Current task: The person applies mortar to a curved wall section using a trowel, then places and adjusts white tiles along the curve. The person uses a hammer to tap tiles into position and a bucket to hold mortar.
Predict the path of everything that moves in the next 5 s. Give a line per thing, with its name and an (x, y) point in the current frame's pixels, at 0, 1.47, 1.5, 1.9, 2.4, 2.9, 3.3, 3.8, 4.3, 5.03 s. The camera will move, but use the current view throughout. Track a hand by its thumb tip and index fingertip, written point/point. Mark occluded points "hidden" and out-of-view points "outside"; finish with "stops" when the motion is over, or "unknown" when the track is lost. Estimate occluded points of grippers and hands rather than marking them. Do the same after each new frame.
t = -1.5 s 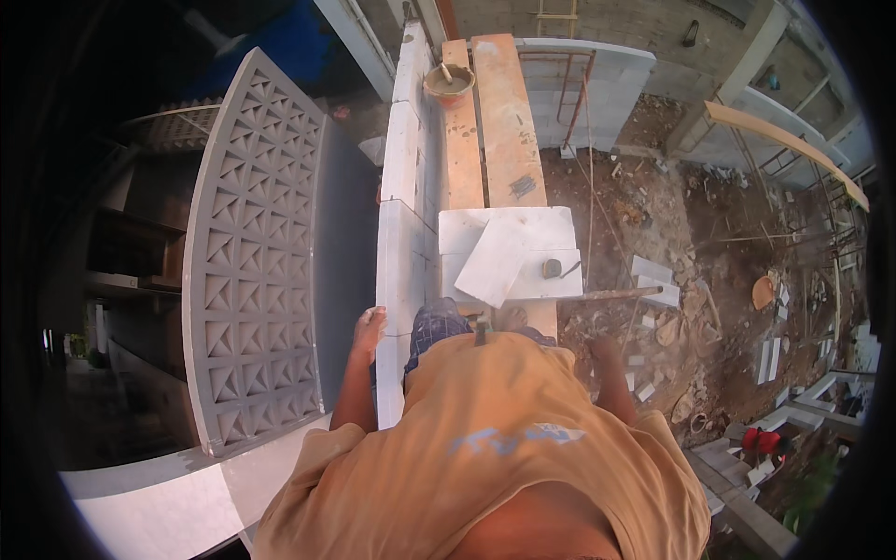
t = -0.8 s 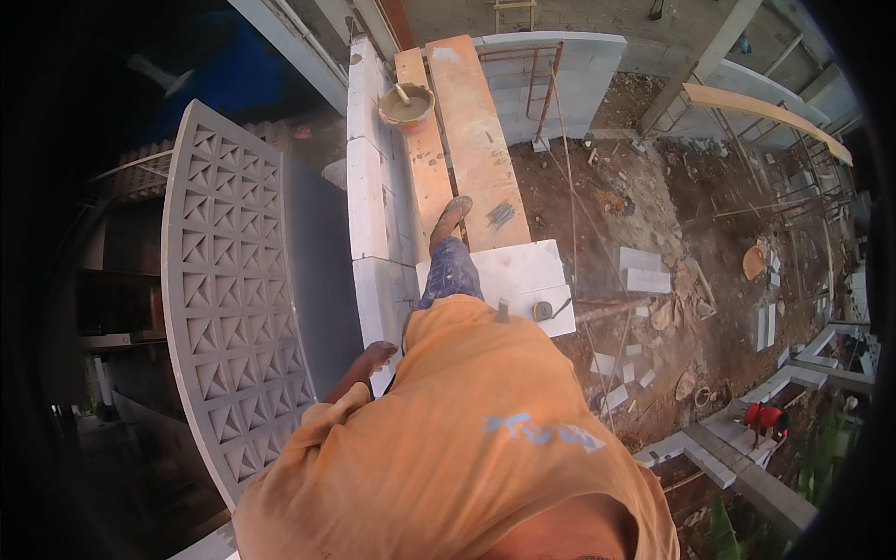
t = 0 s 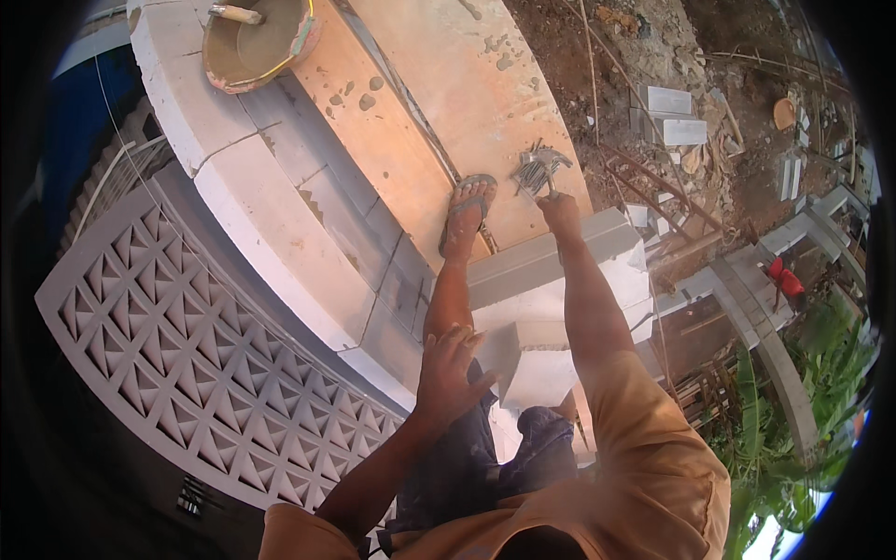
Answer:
claw hammer: (549, 176) (562, 260) (567, 257) outside hidden hidden hidden hidden hidden hidden
left hand: (496, 375)/(479, 337) (503, 424)/(493, 387) (505, 446)/(501, 402) (206, 254)/(229, 247) (164, 298)/(177, 292) (139, 180)/(151, 171) (163, 69)/(176, 63) (116, 26)/(121, 26) unknown
right hand: (539, 200)/(545, 203) (534, 340)/(535, 340) (534, 350)/(536, 351) (778, 100)/(736, 117) (702, 54)/(716, 71) unknown

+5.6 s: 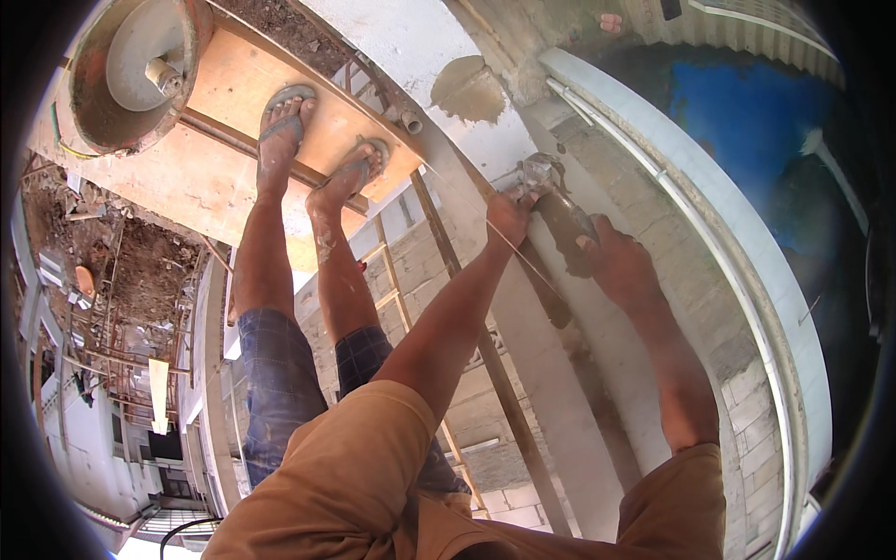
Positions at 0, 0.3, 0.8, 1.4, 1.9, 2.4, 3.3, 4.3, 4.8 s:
claw hammer: (563, 197) (578, 173) (563, 203) (565, 149) (611, 102) (616, 155) (621, 172) (565, 193) (539, 224)
left hand: (535, 195)/(533, 192) (538, 194)/(534, 191) (535, 200)/(533, 198) (530, 191)/(526, 186) (518, 196)/(513, 193) (356, 204)/(350, 191) (320, 330)/(279, 289) (316, 324)/(277, 283) (243, 308)/(204, 260)
right hand: (586, 244)/(598, 224) (582, 235)/(595, 215) (583, 241)/(596, 226) (579, 216)/(596, 195) (579, 198)/(599, 187) (574, 222)/(597, 203) (589, 223)/(606, 198) (578, 239)/(598, 230) (459, 312)/(476, 292)

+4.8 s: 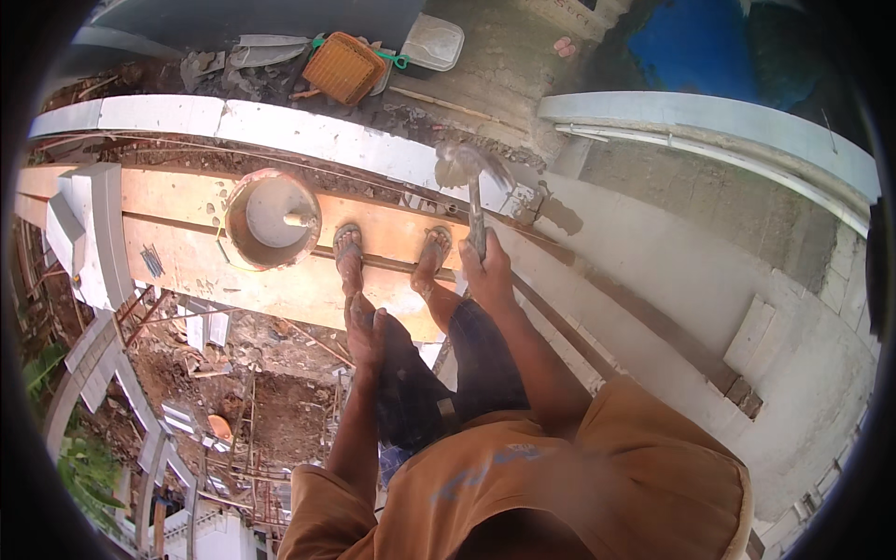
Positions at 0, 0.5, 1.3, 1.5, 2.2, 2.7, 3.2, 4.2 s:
claw hammer: (475, 200) (510, 251) (523, 221) (535, 229) (529, 235) stops
white guide string: (493, 222) (493, 222) (493, 222) (493, 222) (501, 214) (525, 226) (528, 208) (492, 208)
left hand: (382, 313)/(357, 295) (397, 254)/(397, 233) (492, 201)/(505, 172) (493, 203)/(506, 173) (505, 212)/(514, 180) (543, 211)/(528, 215) (556, 210)/(538, 210) (523, 217)/(534, 194)
right hand: (461, 245)/(474, 242) (497, 275)/(503, 279) (503, 236)/(513, 240) (508, 245)/(517, 252) (509, 252)/(516, 258) (509, 248)/(515, 254) (500, 239)/(505, 247) (503, 250)/(509, 258)

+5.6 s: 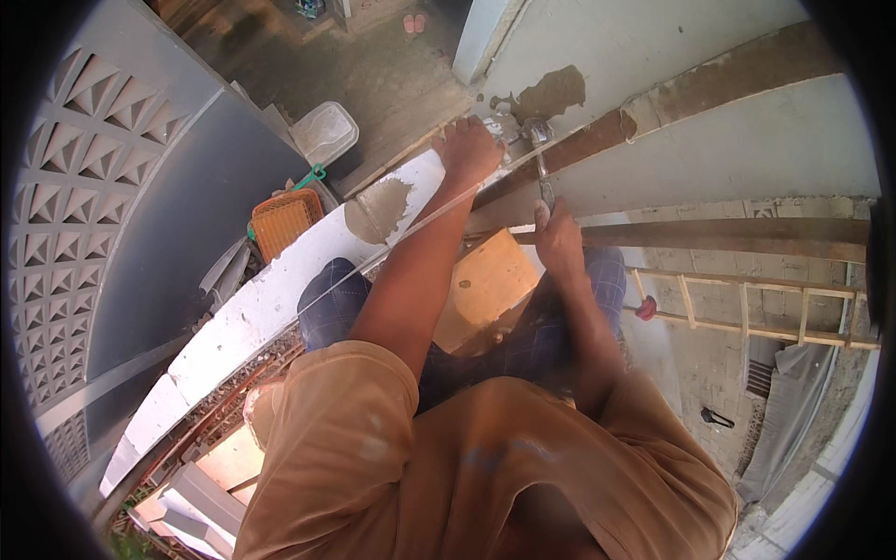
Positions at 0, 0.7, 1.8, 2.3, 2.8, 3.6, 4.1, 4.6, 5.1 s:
claw hammer: (542, 165) (538, 163) (541, 156) (542, 234) (471, 305) (533, 163) (527, 168) (529, 168) (535, 164)
left hand: (505, 144)/(471, 127) (482, 122)/(459, 106) (491, 148)/(469, 127) (483, 132)/(452, 106) (467, 147)/(452, 115) (475, 192)/(445, 133) (484, 160)/(457, 128) (495, 146)/(465, 131) (501, 146)/(473, 126)
right hand: (538, 205)/(551, 209) (539, 201)/(552, 198) (540, 200)/(553, 204) (558, 264)/(565, 257) (500, 310)/(502, 296) (541, 202)/(542, 209) (531, 206)/(538, 209) (535, 205)/(536, 213) (534, 198)/(546, 203)

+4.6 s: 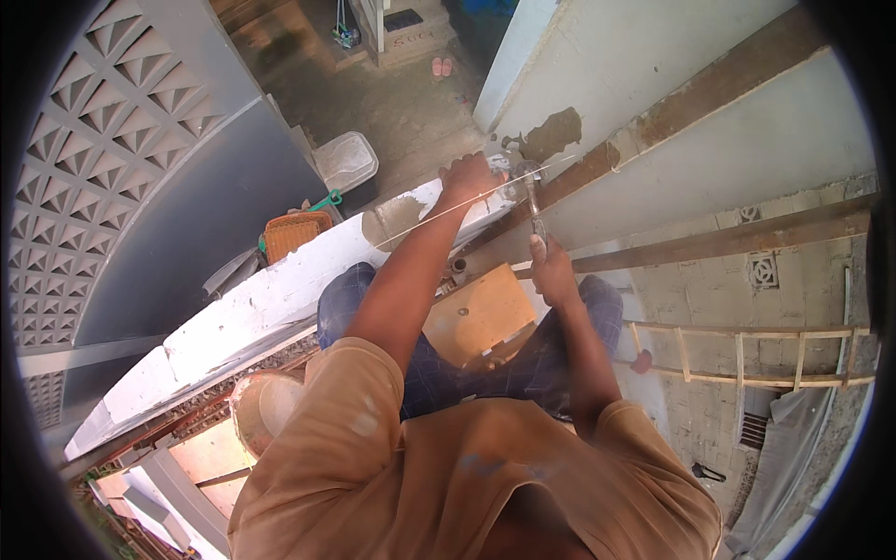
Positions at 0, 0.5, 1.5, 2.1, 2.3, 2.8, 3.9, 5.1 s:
claw hammer: (533, 202) (539, 197) (541, 190) (528, 287) (507, 293) (518, 342) (483, 313) (399, 490)
left hand: (505, 180)/(480, 164) (511, 180)/(487, 161) (508, 180)/(489, 161) (501, 170)/(479, 153) (483, 164)/(462, 137) (378, 350)/(380, 330) outside (254, 504)/(249, 500)
right hand: (536, 235)/(538, 244) (536, 227)/(547, 234) (537, 225)/(549, 234) (529, 317)/(516, 334) (510, 319)/(501, 333) (545, 347)/(543, 369) (523, 314)/(538, 307) (404, 534)/(419, 534)

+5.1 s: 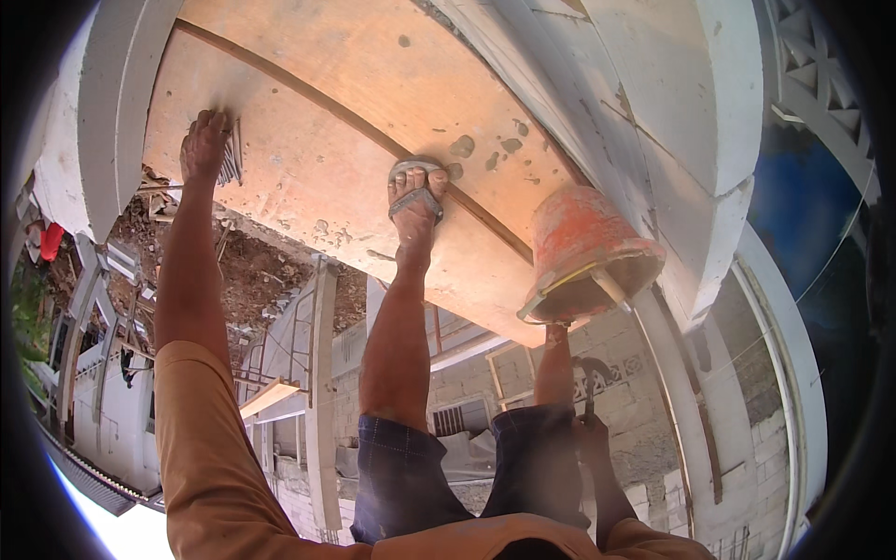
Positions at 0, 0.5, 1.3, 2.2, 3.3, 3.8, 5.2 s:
claw hammer: (589, 392) (561, 331) (706, 330) hidden hidden hidden hidden
orange mortar bucket with trowel: (588, 255) (588, 255) (598, 315) hidden hidden hidden hidden
left hand: (221, 131)/(220, 118) (270, 194)/(260, 191) (339, 459)/(328, 445) (142, 491)/(138, 477) unknown
right hand: (576, 423)/(576, 424) (549, 368)/(552, 351) (655, 394)/(657, 362) unknown

